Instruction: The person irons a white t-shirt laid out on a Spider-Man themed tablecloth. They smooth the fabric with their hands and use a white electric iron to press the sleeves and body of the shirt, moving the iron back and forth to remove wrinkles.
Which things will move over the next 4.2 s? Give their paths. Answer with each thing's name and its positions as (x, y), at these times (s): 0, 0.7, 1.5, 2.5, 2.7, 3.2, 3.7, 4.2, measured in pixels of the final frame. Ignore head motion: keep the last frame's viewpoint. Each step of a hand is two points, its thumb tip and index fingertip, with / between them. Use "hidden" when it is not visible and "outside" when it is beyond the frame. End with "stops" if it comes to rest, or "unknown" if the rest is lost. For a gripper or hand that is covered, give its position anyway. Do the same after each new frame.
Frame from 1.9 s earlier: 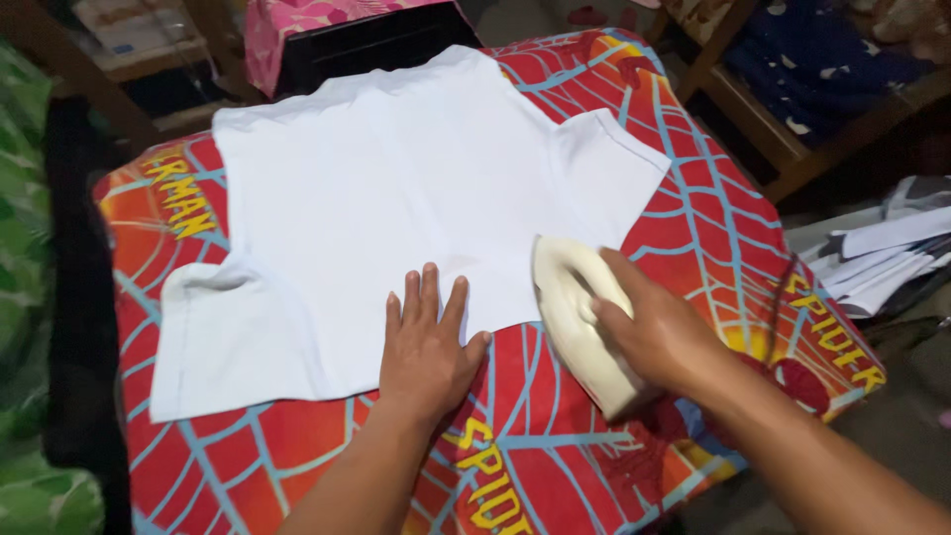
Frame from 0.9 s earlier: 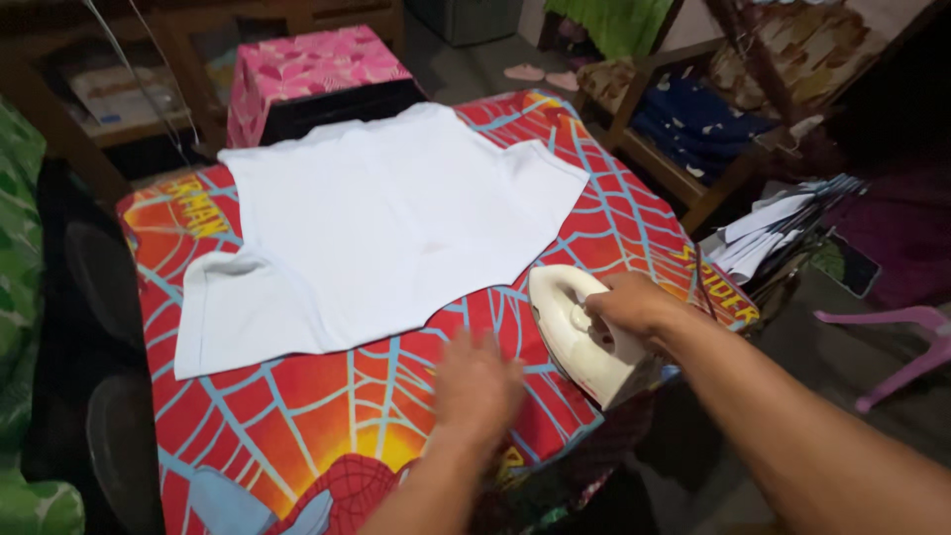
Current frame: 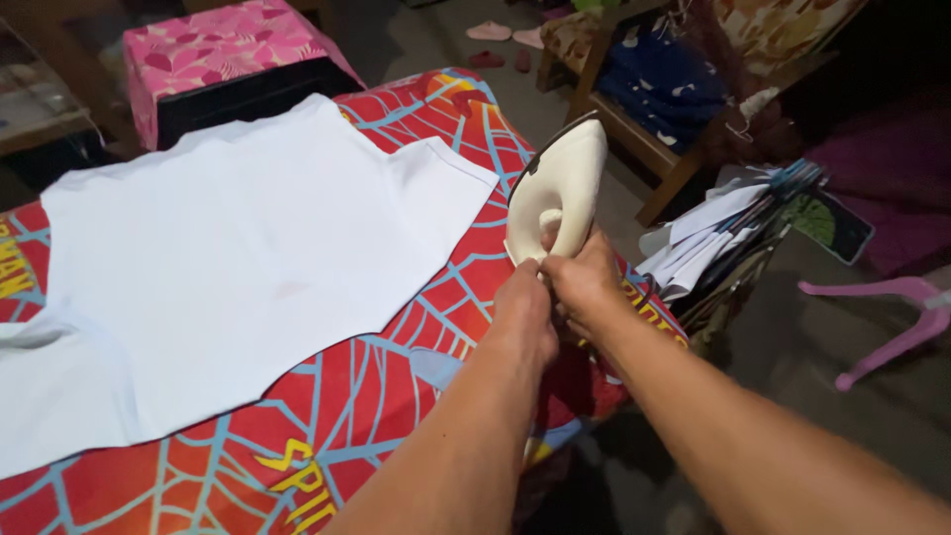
cream electric iron: (554, 201) (552, 223) (561, 241) stops
white t-shirt: (230, 267) (230, 267) (230, 267) (249, 260) (255, 267) (251, 322) (268, 385) (275, 380)
left hand: (532, 259)/(554, 266) (527, 276)/(548, 285) (382, 327)/(391, 338) (131, 409)/(148, 421) (173, 440)/(146, 445) outside outside (339, 517)/(348, 513)
right hand: (545, 262)/(559, 223) (533, 279)/(560, 248) (487, 338)/(487, 354) (384, 302)/(392, 311) (389, 311)/(397, 320) (415, 385)/(427, 400) (455, 443)/(469, 462) (506, 366)/(512, 377)

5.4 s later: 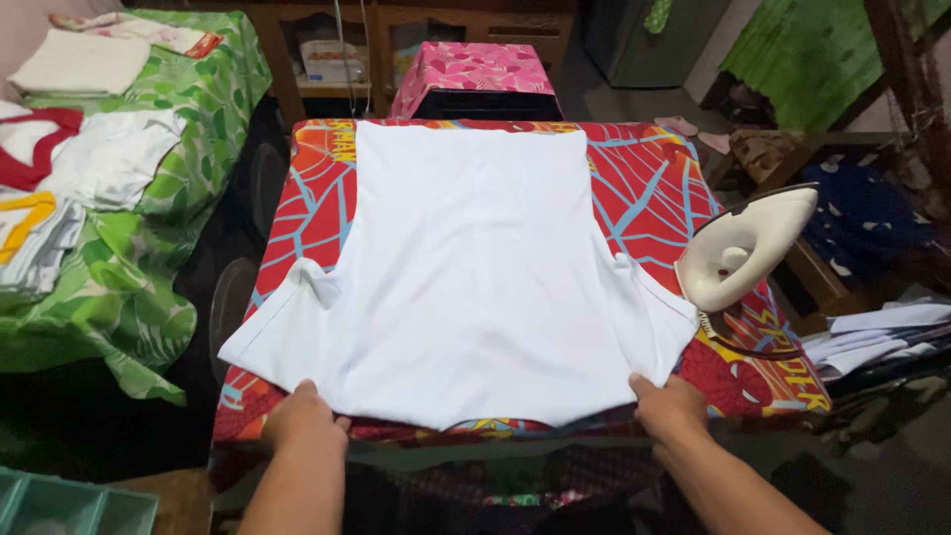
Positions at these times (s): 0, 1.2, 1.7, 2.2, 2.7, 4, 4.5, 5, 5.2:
white t-shirt: (473, 279) (472, 299) (472, 306) (476, 301) (476, 301) (470, 282) (476, 258) stops
left hand: (314, 378)/(320, 374) (300, 401)/(304, 405) (290, 412)/(302, 431) (479, 341)/(475, 314) (401, 262)/(389, 249) (365, 190)/(350, 192) (466, 211)/(444, 177) (423, 216)/(398, 187) (472, 238)/(456, 201)
right hand: (632, 377)/(634, 391) (642, 393)/(654, 407) (663, 403)/(672, 413) (532, 324)/(539, 304) (587, 237)/(610, 233) (531, 212)/(548, 190) (563, 207)/(589, 185) (558, 227)/(588, 203) (533, 258)/(550, 224)

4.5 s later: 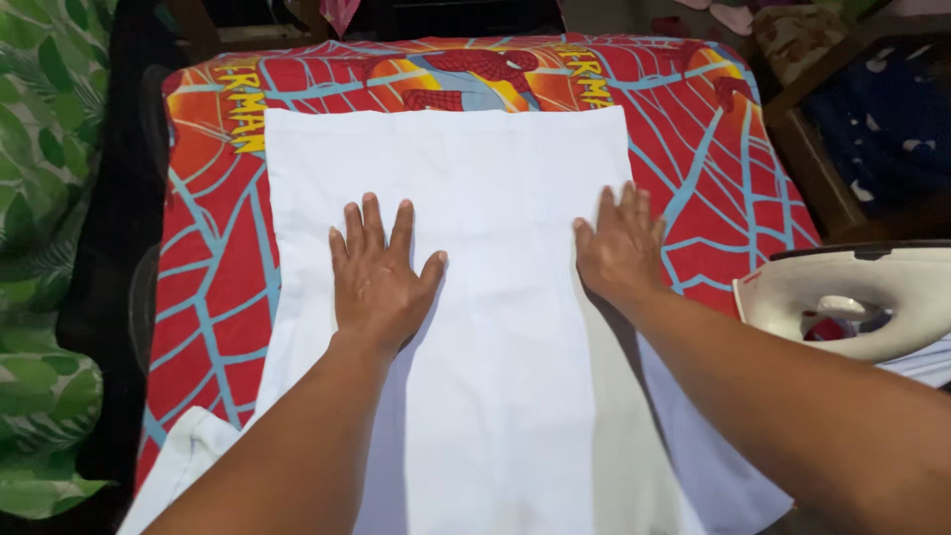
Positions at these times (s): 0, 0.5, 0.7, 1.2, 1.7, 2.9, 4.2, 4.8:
cream electric iron: (847, 305) (847, 305) (847, 305) (847, 305) (860, 278) (590, 378) (601, 300) (620, 258)
left hand: (442, 258)/(404, 202) (379, 266)/(336, 220) (454, 301)/(425, 243) (641, 314)/(632, 275) (816, 353)/(807, 322) (517, 372)/(509, 322) (561, 352)/(541, 284) (580, 325)/(558, 246)
right hand: (574, 222)/(609, 184) (570, 260)/(610, 220) (541, 320)/(562, 266) (706, 313)/(711, 305) (786, 329)/(835, 318) (582, 345)/(582, 281) (602, 277)/(620, 225) (632, 238)/(653, 192)

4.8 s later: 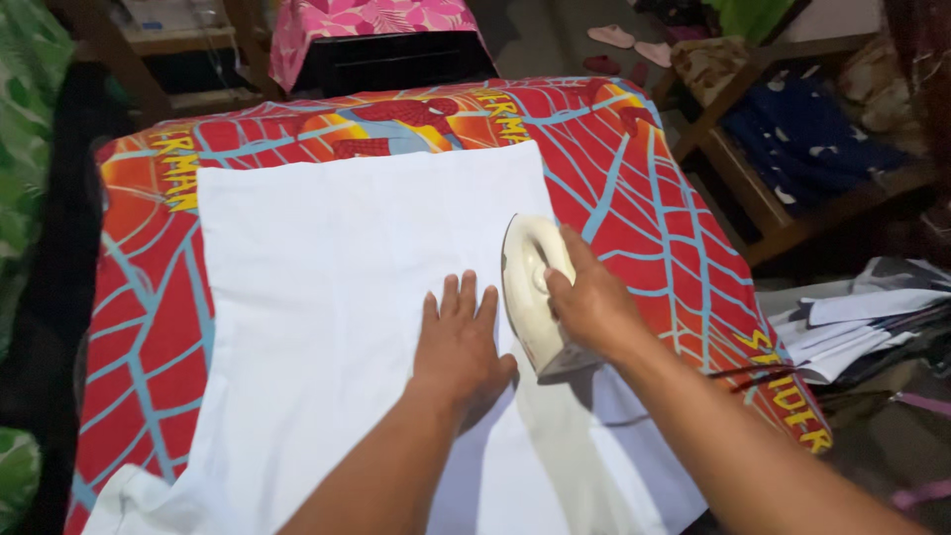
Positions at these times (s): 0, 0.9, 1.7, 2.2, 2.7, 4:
cream electric iron: (547, 294) (540, 219) (544, 218) (512, 289) (512, 315) (521, 242)
left hand: (512, 364)/(487, 288) (503, 360)/(485, 285) (503, 363)/(487, 286) (472, 356)/(448, 294) (470, 364)/(443, 298) (492, 336)/(472, 270)
right hand: (553, 275)/(571, 230) (543, 192)/(556, 156) (544, 192)/(559, 151) (516, 269)/(524, 216) (514, 293)/(523, 238) (525, 221)/(540, 175)

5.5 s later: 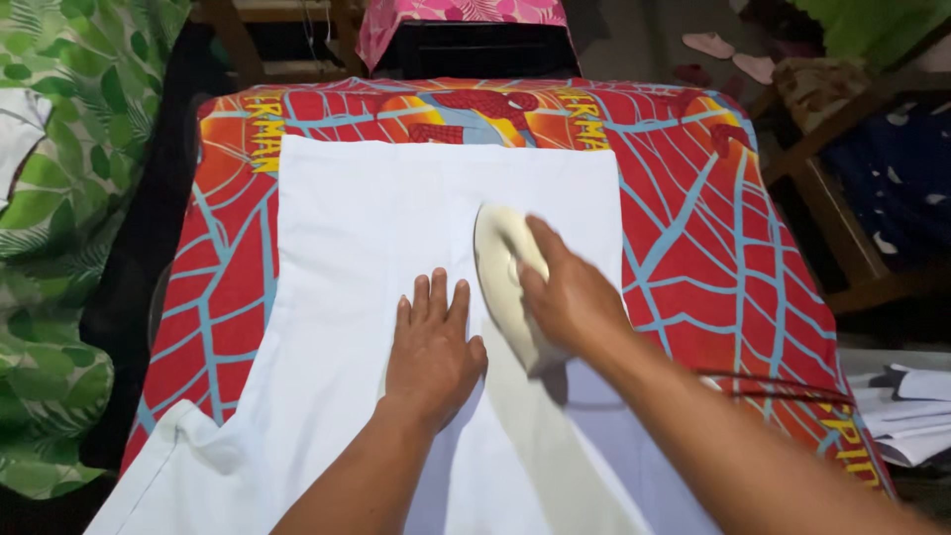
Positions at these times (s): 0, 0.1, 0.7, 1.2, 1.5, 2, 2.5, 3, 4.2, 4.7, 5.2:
cream electric iron: (520, 290) (519, 245) (531, 241) (537, 276) (534, 207) (445, 381) (414, 358) (349, 296) (276, 254) (281, 278) (281, 211)
left hand: (475, 341)/(458, 283) (473, 342)/(456, 285) (469, 342)/(453, 285) (467, 342)/(449, 284) (465, 343)/(449, 285) (381, 376)/(365, 326) (363, 378)/(352, 330) (328, 383)/(298, 329) (271, 368)/(248, 309) stops
right hand: (521, 269)/(534, 214) (517, 223)/(531, 174) (529, 218)/(546, 167) (542, 256)/(555, 205) (527, 173)/(538, 132) (440, 374)/(441, 305) (393, 332)/(400, 261) (333, 277)/(344, 212) (272, 231)/(274, 176) (275, 254)/(283, 203) (264, 187)/(275, 137)

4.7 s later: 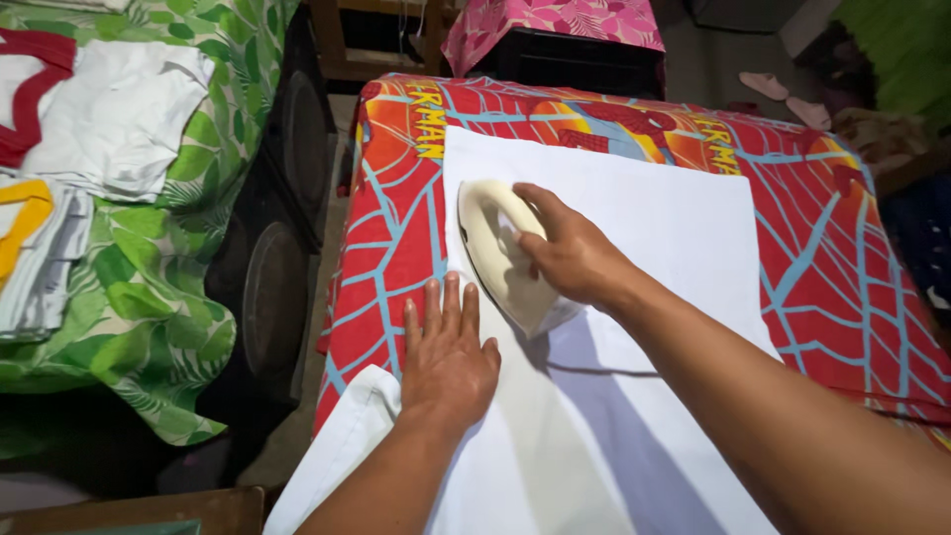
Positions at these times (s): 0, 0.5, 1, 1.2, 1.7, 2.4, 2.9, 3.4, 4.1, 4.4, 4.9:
cream electric iron: (513, 259) (498, 196) (543, 236) (547, 217) (562, 222) (587, 225) (610, 272) (645, 275) (701, 268) (703, 235) (718, 252)
left hand: (491, 342)/(467, 284) (488, 342)/(465, 282) (496, 310)/(477, 256) (498, 310)/(479, 256) (499, 309)/(479, 254) (501, 309)/(484, 253) (559, 321)/(545, 261) (571, 321)/(556, 260) (638, 326)/(618, 262) (668, 335)/(646, 267) (661, 337)/(636, 266)
right hand: (521, 236)/(519, 189) (497, 172)/(503, 126) (550, 214)/(565, 167) (551, 188)/(568, 141) (569, 196)/(585, 150) (591, 194)/(613, 154) (615, 249)/(635, 204) (652, 252)/(669, 207) (712, 242)/(723, 199) (710, 208)/(724, 161) (729, 227)/(742, 185)

